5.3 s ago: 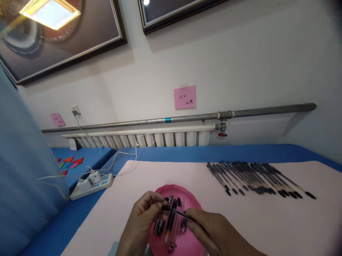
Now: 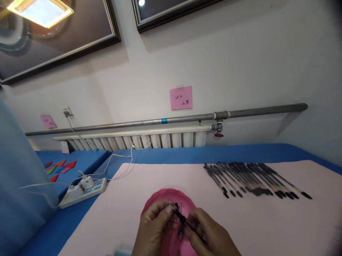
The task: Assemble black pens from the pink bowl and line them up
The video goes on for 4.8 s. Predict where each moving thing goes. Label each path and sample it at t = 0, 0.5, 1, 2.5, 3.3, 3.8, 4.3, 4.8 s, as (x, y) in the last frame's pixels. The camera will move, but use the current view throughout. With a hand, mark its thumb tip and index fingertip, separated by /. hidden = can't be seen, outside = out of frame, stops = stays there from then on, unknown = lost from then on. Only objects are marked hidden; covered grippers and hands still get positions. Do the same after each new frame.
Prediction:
black pen with clear barrel: (190, 225) (188, 225) (190, 225) (200, 207) (200, 208) (194, 214) (187, 220) (202, 197)
black rubber pen grip: (180, 216) (179, 215) (178, 213) (191, 198) (190, 199) (184, 206) (179, 212) (192, 188)
silver pen tip cone: (173, 208) (172, 205) (171, 206) (184, 190) (184, 192) (177, 201) hidden hidden
clear and black pen cap: hidden hidden hidden hidden hidden (157, 193) (164, 197) (186, 181)
left hand: (173, 205)/(173, 205) (174, 204)/(174, 206) (171, 203)/(171, 206) (177, 211)/(178, 212) (162, 213)/(165, 210) (162, 199)/(160, 197) (168, 201)/(166, 197) (160, 196)/(157, 191)
right hand: (187, 225)/(187, 229) (187, 227)/(184, 226) (189, 226)/(190, 230) (195, 206)/(196, 214) (196, 206)/(199, 214) (190, 214)/(192, 222) (186, 222)/(187, 230) (201, 200)/(195, 193)

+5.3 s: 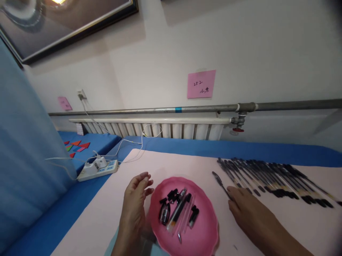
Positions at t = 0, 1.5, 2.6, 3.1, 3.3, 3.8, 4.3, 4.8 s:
black pen with clear barrel: (228, 194) (231, 184) stops
black rubber pen grip: (221, 183) (223, 174) stops
clear and black pen cap: (216, 177) (219, 169) stops
left hand: (150, 176)/(149, 174) (159, 197)/(165, 197) (159, 193)/(164, 197) (156, 187)/(160, 186) (165, 192)/(170, 194) (169, 198)/(171, 199) (172, 212)/(174, 214) (174, 204)/(175, 211)
right hand: (232, 198)/(226, 195) (221, 199)/(223, 208) (224, 203)/(222, 206) (221, 200)/(223, 208) stops

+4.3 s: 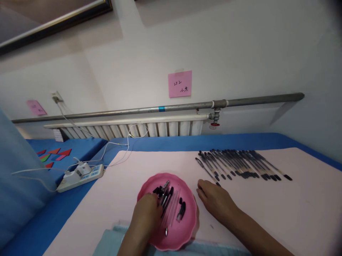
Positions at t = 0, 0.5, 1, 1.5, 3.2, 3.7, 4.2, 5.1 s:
clear pen barrel: (164, 191) (161, 192) (180, 191) (193, 185) hidden hidden (175, 206) (175, 208)
left hand: (158, 207)/(160, 208) (159, 199)/(160, 205) (176, 201)/(179, 201) (159, 207)/(162, 207) (157, 180)/(153, 184) stops
right hand: (200, 188)/(201, 195) (200, 187)/(202, 194) (181, 193)/(180, 201) (192, 179)/(193, 191) unknown

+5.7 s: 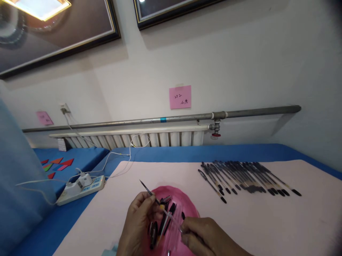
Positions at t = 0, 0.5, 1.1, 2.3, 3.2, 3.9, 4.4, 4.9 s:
clear pen barrel: (178, 225) (178, 226) (184, 223) (201, 198) (181, 219) (185, 221) (197, 198) (203, 197)
black ink refill: (152, 195) (152, 195) (168, 201) (199, 186) (174, 209) hidden hidden hidden
black rubber pen grip: hidden hidden hidden hidden (164, 194) (177, 205) (191, 184) (201, 179)
left hand: (158, 194)/(154, 198) (159, 194)/(155, 199) (171, 204)/(171, 203) unknown
right hand: (184, 236)/(193, 248) (188, 236)/(194, 247) (185, 226)/(188, 237) (197, 197)/(198, 197) (185, 226)/(187, 235) (184, 225)/(189, 229) (195, 197)/(197, 202) (198, 190)/(201, 199)

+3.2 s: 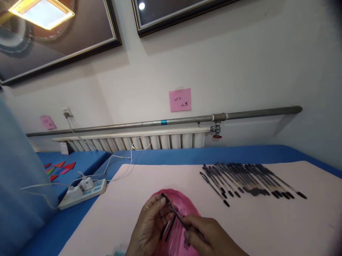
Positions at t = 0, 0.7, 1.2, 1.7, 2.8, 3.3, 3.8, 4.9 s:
clear pen barrel: (183, 223) (187, 226) (199, 201) (204, 201) (200, 206) (199, 207) (199, 205) (195, 207)
black rubber pen grip: (165, 198) (179, 209) (192, 187) (202, 182) (207, 189) (208, 190) (211, 192) (209, 193)
small black pen end plug: hidden hidden hidden hidden (191, 227) (189, 220) (186, 217) (184, 219)
left hand: (166, 199)/(165, 197) (180, 210)/(180, 211) (188, 224)/(193, 225) (187, 208)/(187, 214) (198, 231)/(190, 219) (194, 221)/(185, 223) (185, 209)/(189, 229) (191, 219)/(184, 226)
right hand: (187, 231)/(189, 240) (186, 230)/(191, 233) (197, 200)/(199, 206) (199, 193)/(203, 202) (197, 200)/(198, 205) (196, 197)/(198, 205) (198, 195)/(199, 203) (195, 199)/(197, 206)

